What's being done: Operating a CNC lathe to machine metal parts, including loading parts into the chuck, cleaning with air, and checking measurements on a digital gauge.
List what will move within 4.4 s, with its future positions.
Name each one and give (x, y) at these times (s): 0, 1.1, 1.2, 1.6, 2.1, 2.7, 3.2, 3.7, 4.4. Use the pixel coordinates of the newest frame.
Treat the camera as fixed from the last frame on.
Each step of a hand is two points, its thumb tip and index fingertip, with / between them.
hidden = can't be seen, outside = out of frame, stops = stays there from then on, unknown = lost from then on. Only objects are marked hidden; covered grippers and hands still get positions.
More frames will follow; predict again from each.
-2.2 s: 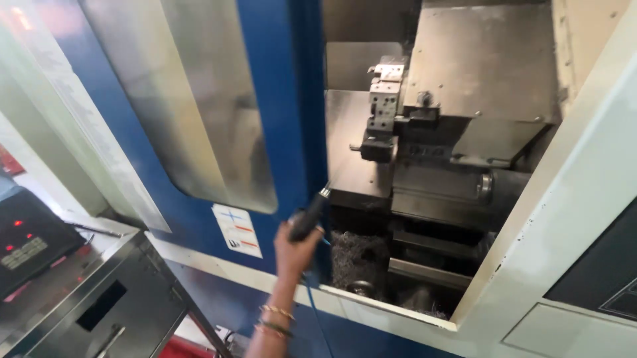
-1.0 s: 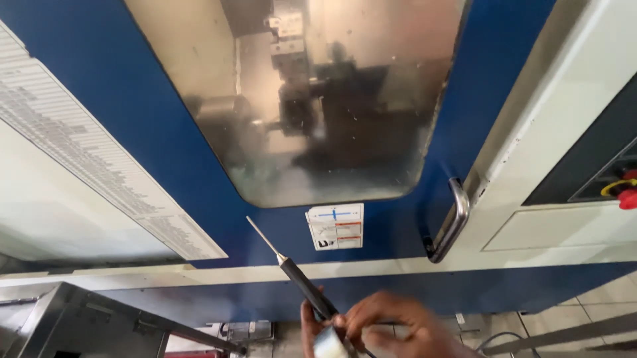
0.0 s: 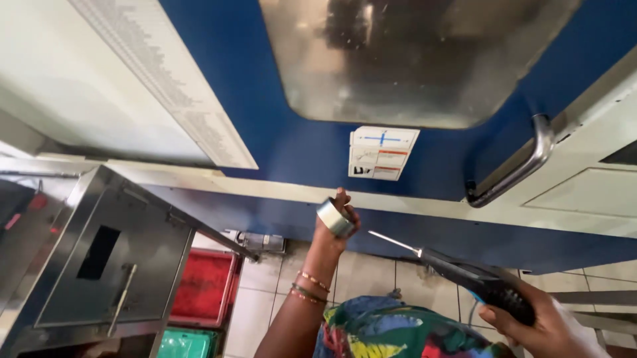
black air blow gun with blue hose: (470, 279) (452, 279) (451, 282) (455, 277) (445, 283) (450, 291) (429, 291) (433, 283) (435, 282)
shiny machined metal ring: (335, 217) (325, 247) (323, 251) (326, 254) (328, 251) (319, 233) stops
left hand: (345, 192)/(347, 200) (343, 220)/(348, 220) (341, 223)/(347, 223) (339, 224)/(348, 225) (348, 225)/(355, 223) (324, 231)/(319, 227) (325, 231)/(318, 220) (331, 229)/(326, 219) (322, 226)/(319, 218)
right hand: (482, 307)/(490, 289) (467, 309)/(475, 305) (466, 309)/(477, 312) (464, 308)/(473, 298) (462, 317)/(467, 303) (463, 321)/(465, 286) (437, 323)/(443, 289) (441, 315)/(449, 282) (441, 316)/(446, 288)

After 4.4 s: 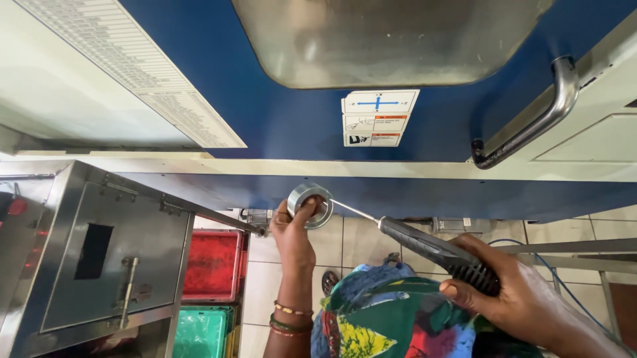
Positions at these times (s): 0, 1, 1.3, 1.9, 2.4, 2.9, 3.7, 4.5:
black air blow gun with blue hose: (435, 252) (424, 247) (425, 261) (432, 260) (435, 255) (437, 253) (429, 264) (433, 260)
left hand: (313, 202)/(310, 194) (324, 210)/(316, 204) (310, 205)/(305, 195) (327, 207)/(319, 200) (317, 202)/(310, 192) (318, 203)/(312, 193) (311, 200)/(304, 191) (305, 196)/(299, 186)
right hand: (443, 288)/(447, 256) (438, 287)/(443, 241) (434, 295)/(437, 263) (438, 293)/(444, 256) (442, 289)/(448, 256) (441, 285)/(455, 252) (443, 300)/(450, 263) (441, 297)/(451, 254)

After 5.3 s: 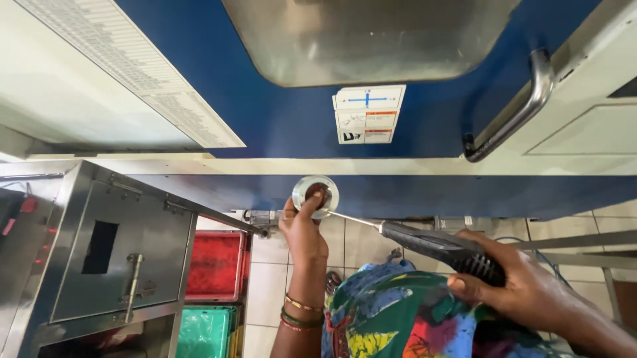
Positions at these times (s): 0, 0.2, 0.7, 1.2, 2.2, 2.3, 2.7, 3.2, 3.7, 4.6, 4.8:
black air blow gun with blue hose: (438, 248) (458, 243) (528, 251) (636, 210) hidden hidden hidden hidden hidden hidden hidden
shiny machined metal ring: (316, 197) (317, 200) (358, 229) (381, 286) outside outside outside outside outside outside outside
left hand: (316, 196)/(311, 186) (324, 199)/(317, 195) (355, 214)/(353, 214) (383, 240)/(382, 226) outside outside outside outside outside outside outside
right hand: (450, 279)/(456, 244) (475, 277)/(476, 234) (569, 281)/(555, 252) outside outside outside outside outside outside outside outside

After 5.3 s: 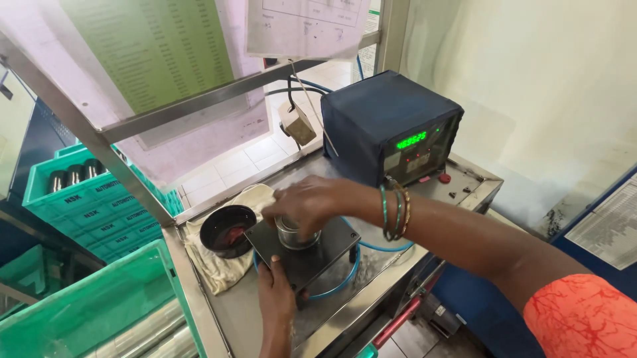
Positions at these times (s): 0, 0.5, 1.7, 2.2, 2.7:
shiny machined metal ring: (298, 227) (293, 223) (190, 298) hidden hidden
left hand: (274, 257)/(285, 262) (274, 258)/(282, 258) (160, 279)/(184, 277) (221, 284)/(221, 296) outside

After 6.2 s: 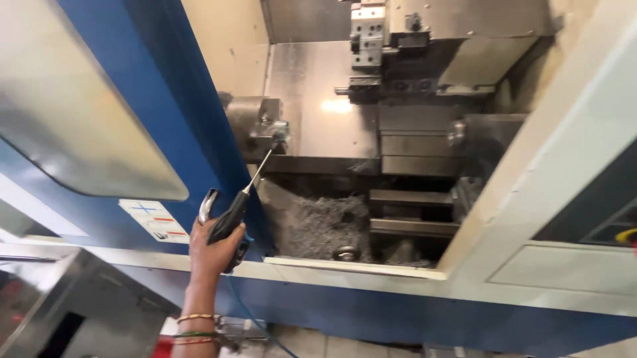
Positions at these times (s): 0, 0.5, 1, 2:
blue sliding lathe door with window: (105, 124) (130, 139) stops
black air blow gun with blue hose: (230, 218) (171, 230) (280, 182) (286, 108)
thick silver metal ring: hidden (390, 235) (336, 155) (297, 94)
left hand: (242, 227)/(228, 217) (202, 276)/(212, 239) (291, 227)/(290, 228) (298, 151)/(288, 159)

